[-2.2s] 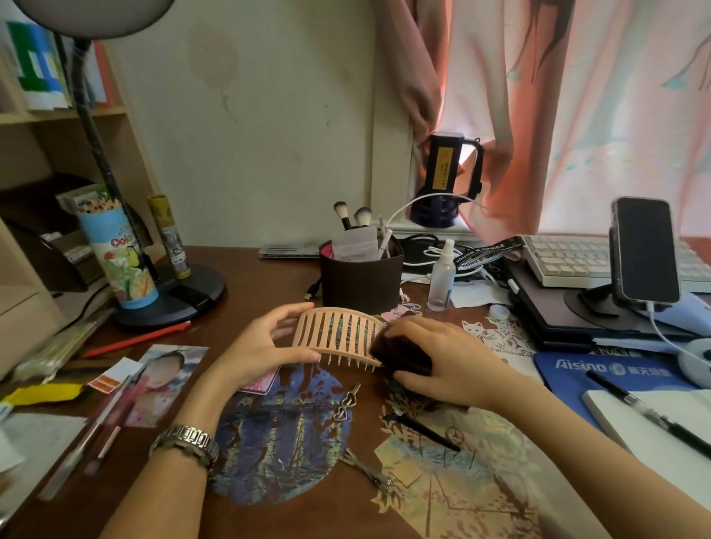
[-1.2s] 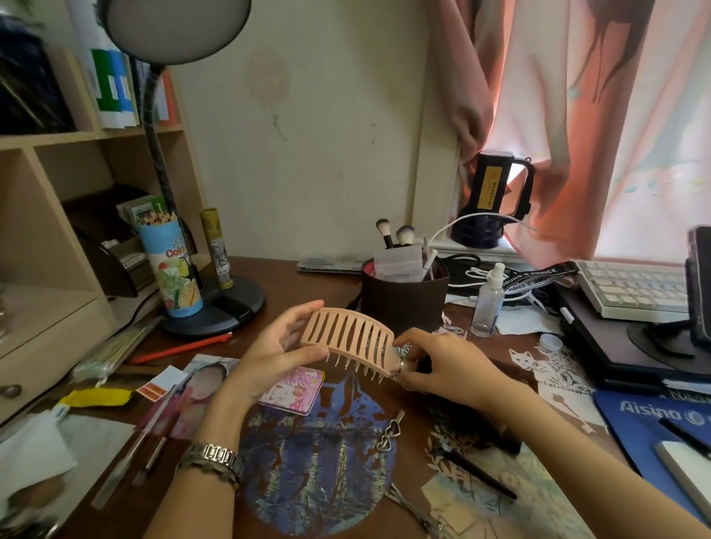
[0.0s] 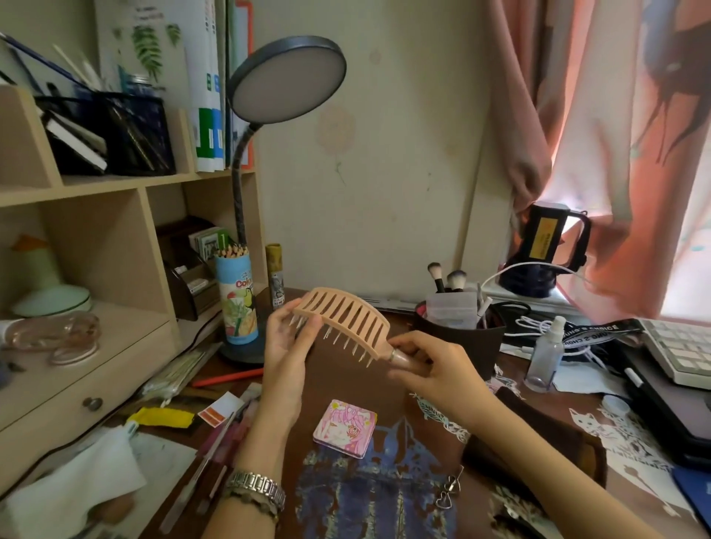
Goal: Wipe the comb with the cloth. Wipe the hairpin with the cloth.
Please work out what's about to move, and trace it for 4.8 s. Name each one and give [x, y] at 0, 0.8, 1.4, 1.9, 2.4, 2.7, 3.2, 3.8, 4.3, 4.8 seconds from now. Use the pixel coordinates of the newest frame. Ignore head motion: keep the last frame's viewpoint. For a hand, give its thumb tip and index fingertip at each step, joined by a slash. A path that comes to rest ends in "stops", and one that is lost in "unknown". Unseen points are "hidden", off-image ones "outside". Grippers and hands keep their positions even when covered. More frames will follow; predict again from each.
peach vented hairbrush: [371, 337] [377, 367] [355, 370] stops
dark brown cloth: [539, 436] [539, 436] [539, 436] [539, 436] [537, 454] [540, 443] [571, 469] [590, 485] [582, 476] [577, 468]
metal hairpin with hearts: [449, 490] [449, 490] [449, 490] [449, 490] [449, 490] [449, 490] [447, 491] [475, 477] [475, 483] [486, 479]
left hand: [319, 321]/[307, 299] [336, 351]/[322, 323] [327, 353]/[321, 330] [339, 363]/[339, 344] [437, 439]/[445, 417] [466, 475]/[470, 450] [469, 480]/[472, 466] [474, 447]/[468, 443] [457, 457]/[475, 443] [476, 472]/[474, 463]
right hand: [390, 372]/[385, 342] [390, 397]/[396, 378] [366, 388]/[371, 376] [434, 393]/[433, 376] [504, 476]/[496, 443] [520, 484]/[500, 458] [570, 513]/[541, 490] [548, 491]/[533, 475] [544, 497]/[524, 472] [544, 516]/[520, 480]

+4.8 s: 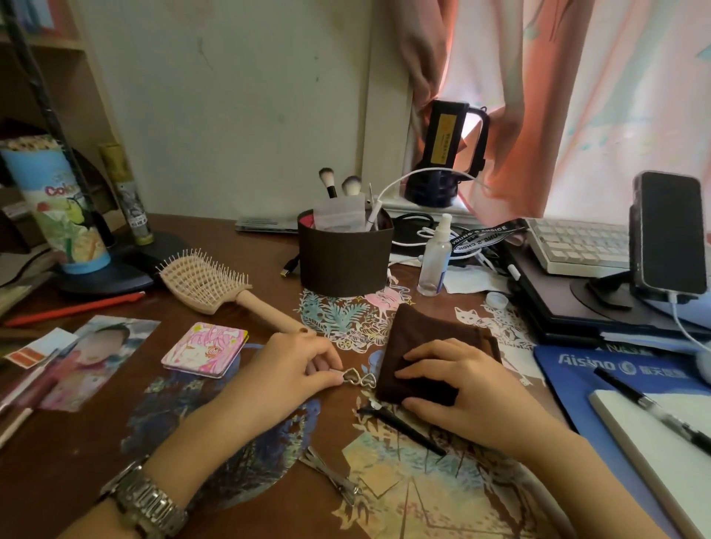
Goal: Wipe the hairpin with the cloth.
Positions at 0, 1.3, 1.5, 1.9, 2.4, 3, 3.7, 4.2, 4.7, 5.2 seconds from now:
dark brown cloth: [433, 350] [428, 364] [426, 361] [425, 361] [432, 361] [439, 355] [436, 360] [432, 359] [419, 354] [430, 351]
left hand: [346, 373]/[346, 365] [361, 370]/[360, 368] [358, 372]/[361, 364] [360, 372]/[359, 366] [341, 369]/[343, 362] [347, 376]/[345, 376] [352, 384]/[349, 367] [357, 376]/[352, 368] stops
right hand: [404, 403]/[390, 374] [385, 381]/[363, 364] [381, 377]/[360, 359] [383, 389]/[364, 364] [405, 387]/[387, 362] [412, 368]/[397, 352] [408, 366]/[395, 350] [391, 375]/[378, 358] [377, 379]/[362, 359] [406, 375]/[388, 359]

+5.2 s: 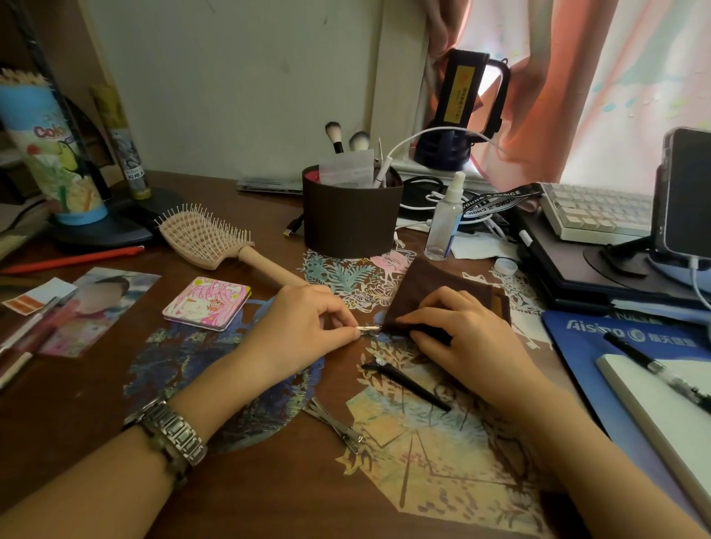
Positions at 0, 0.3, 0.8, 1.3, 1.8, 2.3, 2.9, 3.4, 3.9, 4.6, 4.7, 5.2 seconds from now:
metal hairpin with hearts: [369, 329] [358, 325] [353, 326] [357, 331] [358, 341] [281, 326] [286, 327] [286, 327] hidden hidden hidden hidden
long black hair clip: [409, 386] [409, 386] [409, 386] [409, 386] [409, 386] [409, 386] [409, 386] [409, 383] [384, 348] [380, 329] [377, 327] [372, 328]
left hand: [362, 329]/[361, 323] [344, 325]/[343, 317] [342, 328]/[341, 318] [349, 330]/[345, 325] [343, 338]/[347, 330] [267, 322]/[271, 317] [327, 315]/[334, 295] [379, 370]/[394, 353] [360, 340]/[359, 333] [354, 340]/[357, 325] [352, 336]/[356, 320] [344, 333]/[351, 319]
right hand: [412, 334]/[394, 318] [419, 334]/[401, 318] [418, 335]/[400, 318] [418, 335]/[401, 317] [418, 335]/[401, 317] [418, 336]/[401, 316] [417, 337]/[401, 316] [416, 337]/[402, 316] [417, 339]/[402, 315] [422, 325]/[408, 308] [421, 328]/[405, 310] [415, 331]/[402, 312]

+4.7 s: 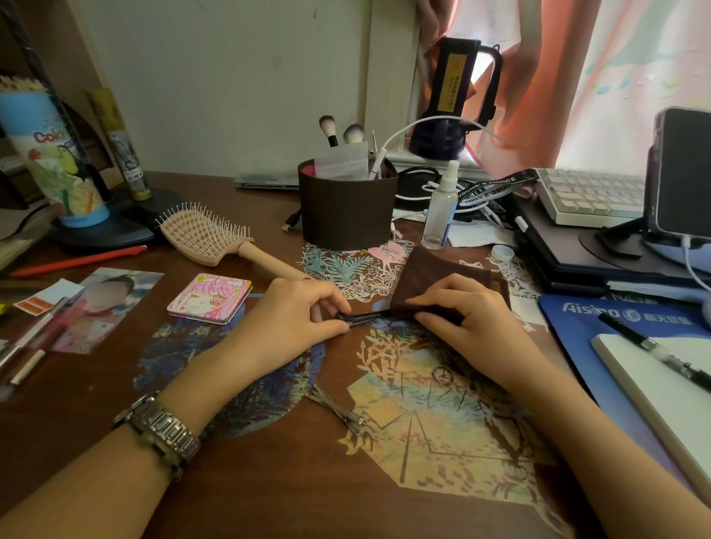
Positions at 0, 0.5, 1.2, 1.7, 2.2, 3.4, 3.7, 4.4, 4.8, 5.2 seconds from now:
dark brown cloth: [447, 283] [445, 284] [419, 284] [421, 283] [443, 278] [445, 281] [446, 280] [442, 280] [436, 280] [423, 282]
long black hair clip: [375, 316] [370, 316] [358, 310] [362, 313] [377, 308] [365, 315] [365, 314] [365, 307] stops
left hand: [351, 325]/[355, 309] [344, 323]/[350, 308] [358, 317]/[357, 296] [360, 316]/[353, 294] [363, 311]/[364, 301] [333, 313]/[343, 310] [346, 325]/[350, 306] [350, 313]/[350, 301] [358, 314]/[356, 303] [360, 313]/[355, 299]
right hand: [418, 315]/[402, 298] [413, 318]/[400, 300] [374, 307]/[359, 296] [386, 312]/[373, 296] [413, 303]/[401, 287] [416, 304]/[406, 288] [416, 304]/[406, 288] [407, 310]/[395, 292] [395, 307]/[378, 292] [382, 310]/[362, 294]

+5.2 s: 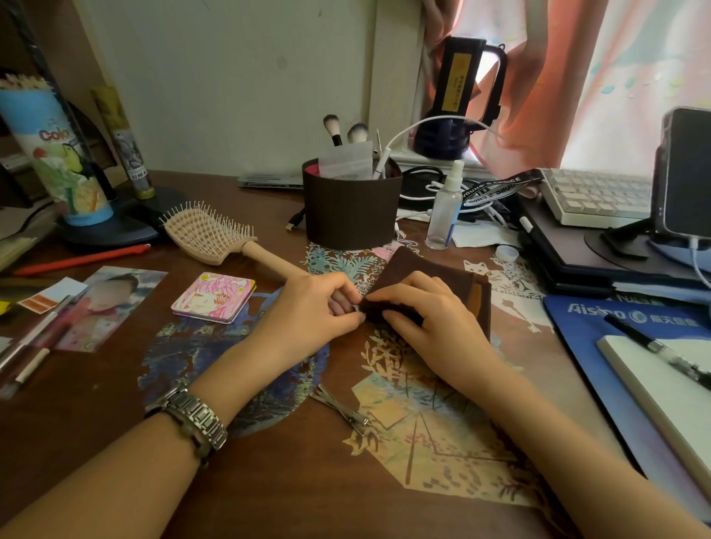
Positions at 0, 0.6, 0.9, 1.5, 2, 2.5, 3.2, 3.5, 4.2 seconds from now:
dark brown cloth: [428, 282] [434, 282] [443, 280] stops
long black hair clip: [366, 308] [363, 308] [363, 310] [307, 290] [274, 311] [283, 327] [249, 322] stops
silver crossed hairpin: [341, 409] [341, 409] [341, 409] [341, 409] [341, 409] [341, 409] [341, 409] [364, 415] [357, 340]
left hand: [364, 313]/[359, 299] [359, 315]/[354, 304] [351, 319]/[348, 305] [292, 303]/[291, 288] [254, 324]/[257, 303] [265, 330]/[274, 304] [361, 424]/[381, 400] [369, 414]/[386, 400] [370, 326]/[374, 305]
right hand: [386, 310]/[366, 294] [401, 315]/[380, 293] [415, 315]/[394, 293] [416, 319]/[400, 299] stops

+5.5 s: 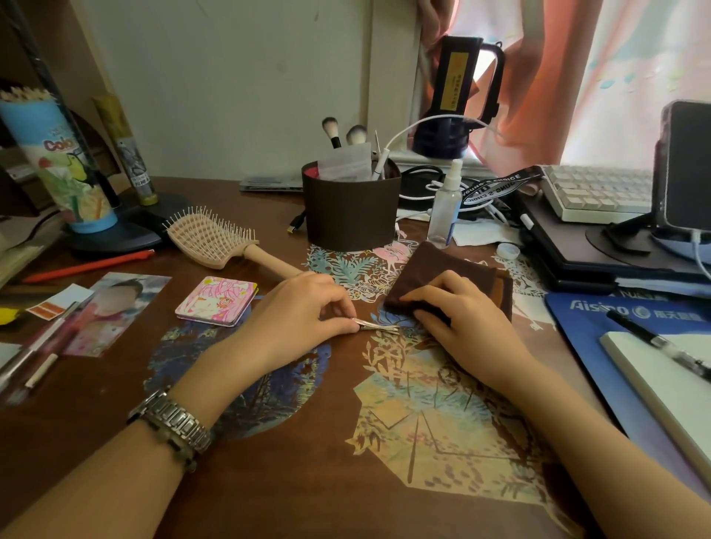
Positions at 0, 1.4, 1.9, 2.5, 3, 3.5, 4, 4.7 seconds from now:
silver crossed hairpin: [375, 326] hidden hidden [376, 309] [380, 314] [378, 316] [378, 315] [367, 309]
left hand: [364, 322]/[359, 316] [371, 310]/[366, 304] [375, 306]/[366, 305] [372, 299]/[369, 291] [367, 307]/[366, 311] [362, 317]/[370, 308] [371, 319]/[363, 305] [379, 314]/[369, 301]
right hand: [417, 311]/[402, 295] [402, 312]/[381, 299] [406, 318]/[385, 300] [426, 306]/[405, 293] [428, 300]/[408, 285] [428, 299]/[409, 285] [428, 303]/[407, 287] [404, 312]/[380, 297]

